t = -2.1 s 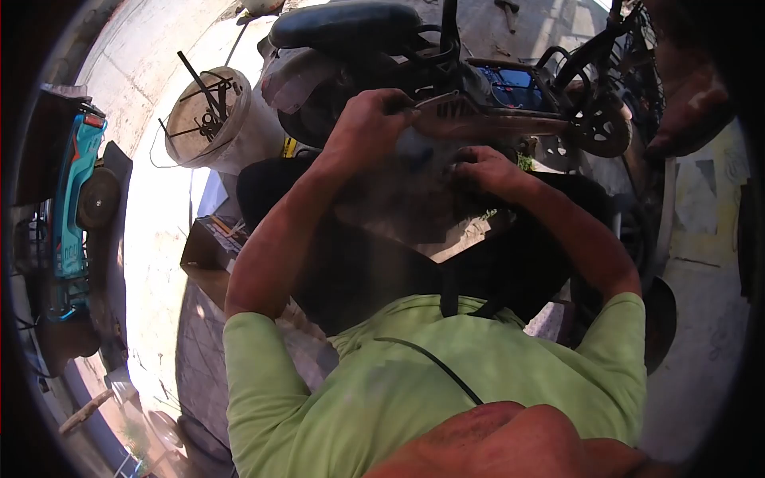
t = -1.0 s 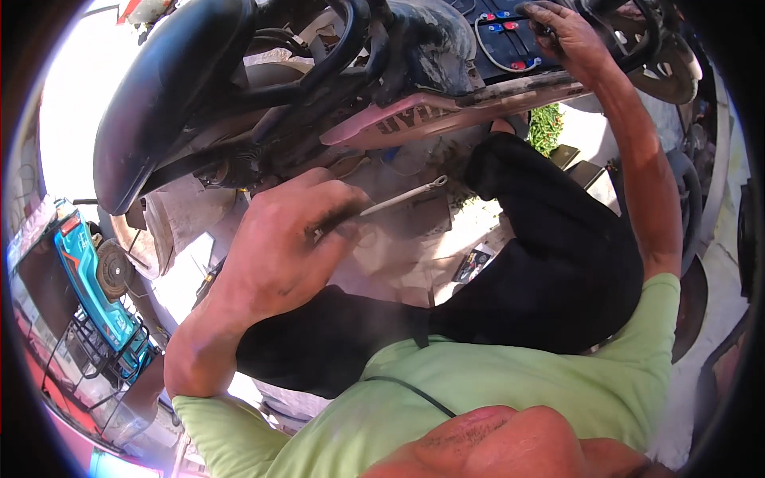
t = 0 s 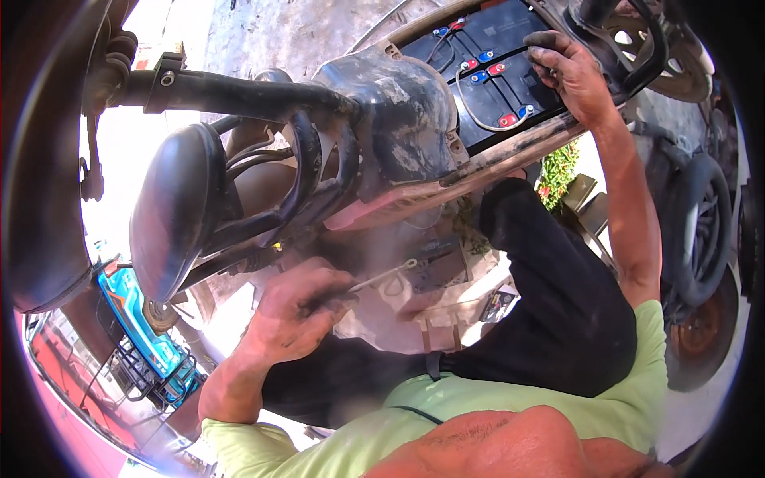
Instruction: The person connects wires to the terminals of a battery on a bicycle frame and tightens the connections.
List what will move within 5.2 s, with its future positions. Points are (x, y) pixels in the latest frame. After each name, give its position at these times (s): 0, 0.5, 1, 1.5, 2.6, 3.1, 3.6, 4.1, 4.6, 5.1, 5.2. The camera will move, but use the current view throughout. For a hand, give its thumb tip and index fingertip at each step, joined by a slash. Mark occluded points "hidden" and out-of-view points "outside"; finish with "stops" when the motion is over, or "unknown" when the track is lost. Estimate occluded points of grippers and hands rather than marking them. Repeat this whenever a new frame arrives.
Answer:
grey wire with ring terminals: (373, 280) (369, 276) (371, 275) (370, 274) (481, 119) (487, 101) (485, 107) (485, 108) (484, 105) (489, 110) (490, 111)
small terminal screw: hidden (526, 50) (525, 51) (527, 50) (520, 55) (511, 65) (505, 74) (504, 75) (511, 68) (507, 76) (509, 77)
left hand: (335, 304)/(347, 282) (335, 302)/(346, 279) (337, 299)/(348, 277) (341, 298)/(348, 278) (485, 140)/(477, 138) (490, 115)/(487, 115) (487, 120)/(487, 123) (487, 121)/(488, 122) (486, 120)/(487, 122) (488, 124)/(489, 124) (489, 125)/(490, 123)
right hand: (534, 50)/(525, 42) (528, 54)/(523, 45) (527, 55)/(522, 46) (529, 53)/(523, 46) (524, 61)/(517, 51) (519, 73)/(510, 63) (515, 82)/(506, 72) (511, 82)/(504, 74) (519, 74)/(512, 66) (515, 80)/(508, 71) (515, 82)/(508, 72)

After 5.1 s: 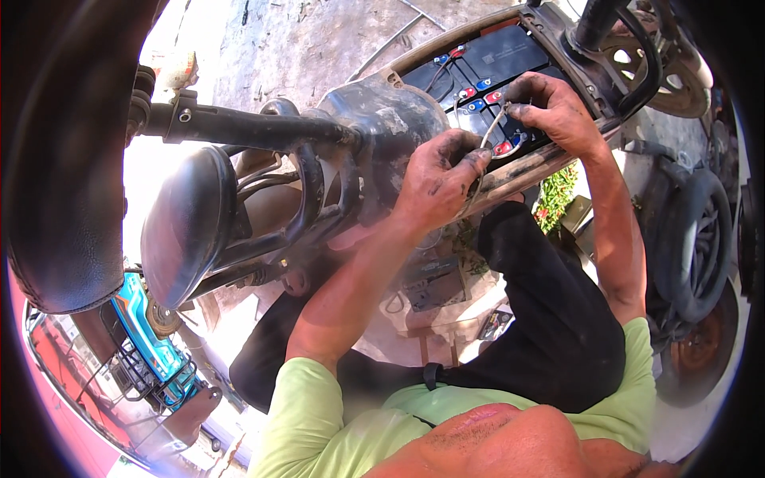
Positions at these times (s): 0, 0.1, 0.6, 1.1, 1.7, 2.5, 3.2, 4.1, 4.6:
grey wire with ring terminals: (485, 139) (486, 140) (487, 140) (486, 140) (481, 135) (476, 87) (483, 115) (484, 120) (483, 128)
small terminal screw: (504, 104) (505, 105) (504, 105) (505, 105) (509, 95) (519, 81) (508, 89) (511, 90) (555, 133)
left hand: (483, 153)/(484, 153) (484, 155)/(485, 152) (486, 159)/(486, 151) (484, 156)/(485, 152) (483, 150)/(486, 147) (480, 95)/(480, 99) (483, 126)/(478, 118) (482, 131)/(482, 124) (487, 138)/(487, 133)
right hand: (511, 109)/(505, 99) (512, 110)/(506, 100) (512, 111)/(504, 100) (512, 111)/(507, 100) (514, 101)/(507, 92) (523, 90)/(516, 77) (514, 94)/(507, 82) (514, 97)/(509, 87) (570, 132)/(552, 123)

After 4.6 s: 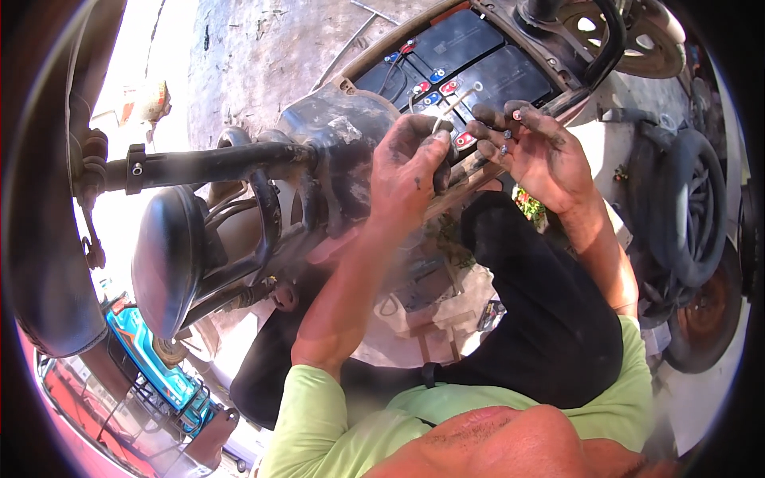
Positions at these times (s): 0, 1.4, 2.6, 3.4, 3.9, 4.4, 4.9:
grey wire with ring terminals: (439, 122) (455, 134) (425, 91) (424, 80) (427, 79) (427, 82) (433, 85)
small terminal screw: (516, 115) hidden (462, 66) hidden hidden hidden hidden
left hand: (444, 132)/(444, 126) (461, 156)/(454, 146) (422, 95)/(413, 92) (421, 88)/(411, 88) (422, 91)/(411, 89) (423, 93)/(411, 90) (432, 105)/(419, 100)
right hand: (533, 112)/(512, 105) (486, 153)/(472, 138) (467, 64)/(462, 61) (453, 65)/(447, 59) (456, 64)/(449, 57) (451, 62)/(448, 55) (448, 65)/(447, 55)

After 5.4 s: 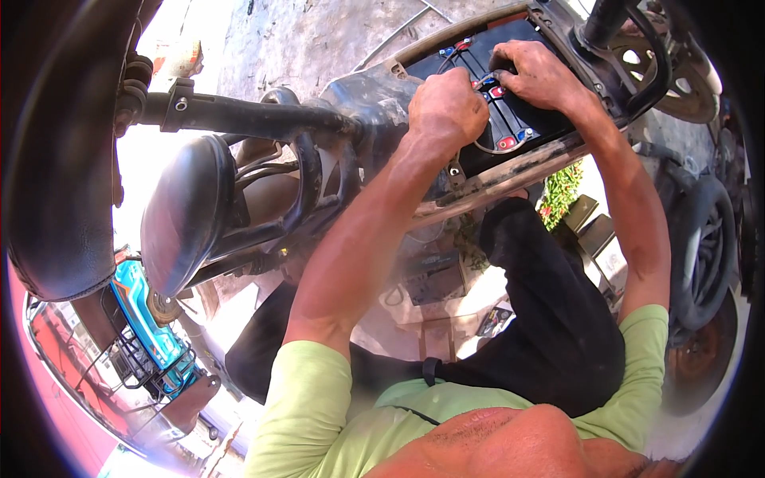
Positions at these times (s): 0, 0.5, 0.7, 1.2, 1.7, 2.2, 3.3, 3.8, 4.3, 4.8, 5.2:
grey wire with ring terminals: (478, 84) (477, 83) (477, 83) (475, 84) (477, 84) (472, 86) (465, 88) (456, 91) (460, 108) stops
right hand: (500, 71)/(500, 61) (498, 71)/(502, 60) (495, 70)/(496, 60) (499, 72)/(497, 63) (498, 70)/(496, 59) (498, 75)/(497, 64) (496, 72)/(495, 63) (495, 74)/(495, 65) (500, 76)/(497, 64) (519, 42)/(503, 34) (498, 75)/(494, 64)

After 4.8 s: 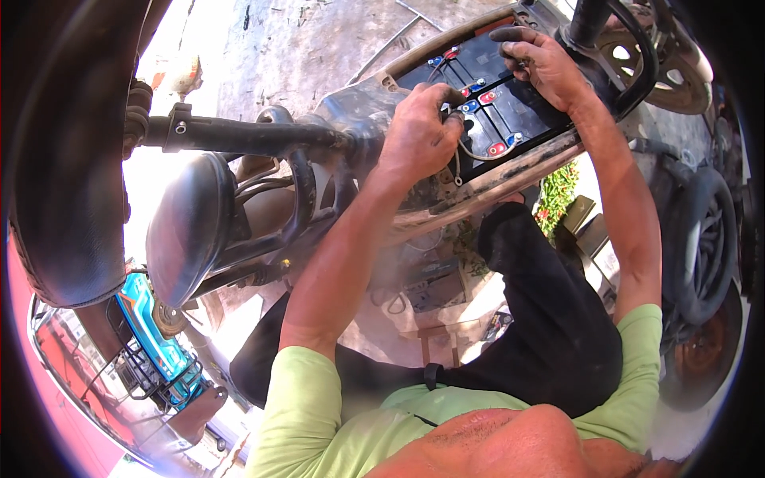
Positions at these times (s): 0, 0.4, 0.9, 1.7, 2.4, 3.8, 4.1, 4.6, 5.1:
grey wire with ring terminals: (454, 119) (453, 122) (458, 140) (477, 139) (492, 161) (468, 151) stops
left hand: (459, 118)/(455, 100) (458, 118)/(453, 97) (448, 148)/(463, 126) (465, 144)/(475, 129) (471, 162)/(484, 150) (451, 145)/(456, 131) stops
right hand: (506, 48)/(490, 40) (487, 82)/(483, 71) (488, 81)/(486, 71) (483, 81)/(482, 70) (485, 81)/(484, 71) (487, 81)/(489, 71) (487, 76)/(488, 63) (490, 74)/(489, 63) (490, 55)/(493, 48)

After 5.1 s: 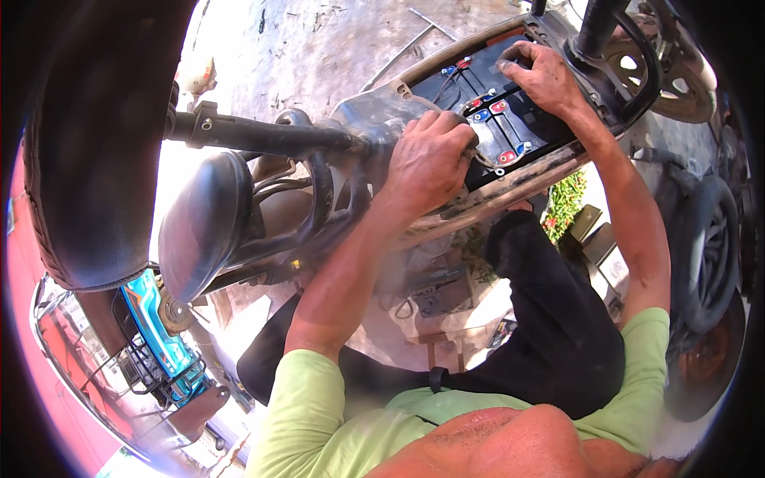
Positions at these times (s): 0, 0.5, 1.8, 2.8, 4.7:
right hand: (500, 65)/(504, 58) (465, 52)/(473, 38) (474, 42)/(479, 36) stops

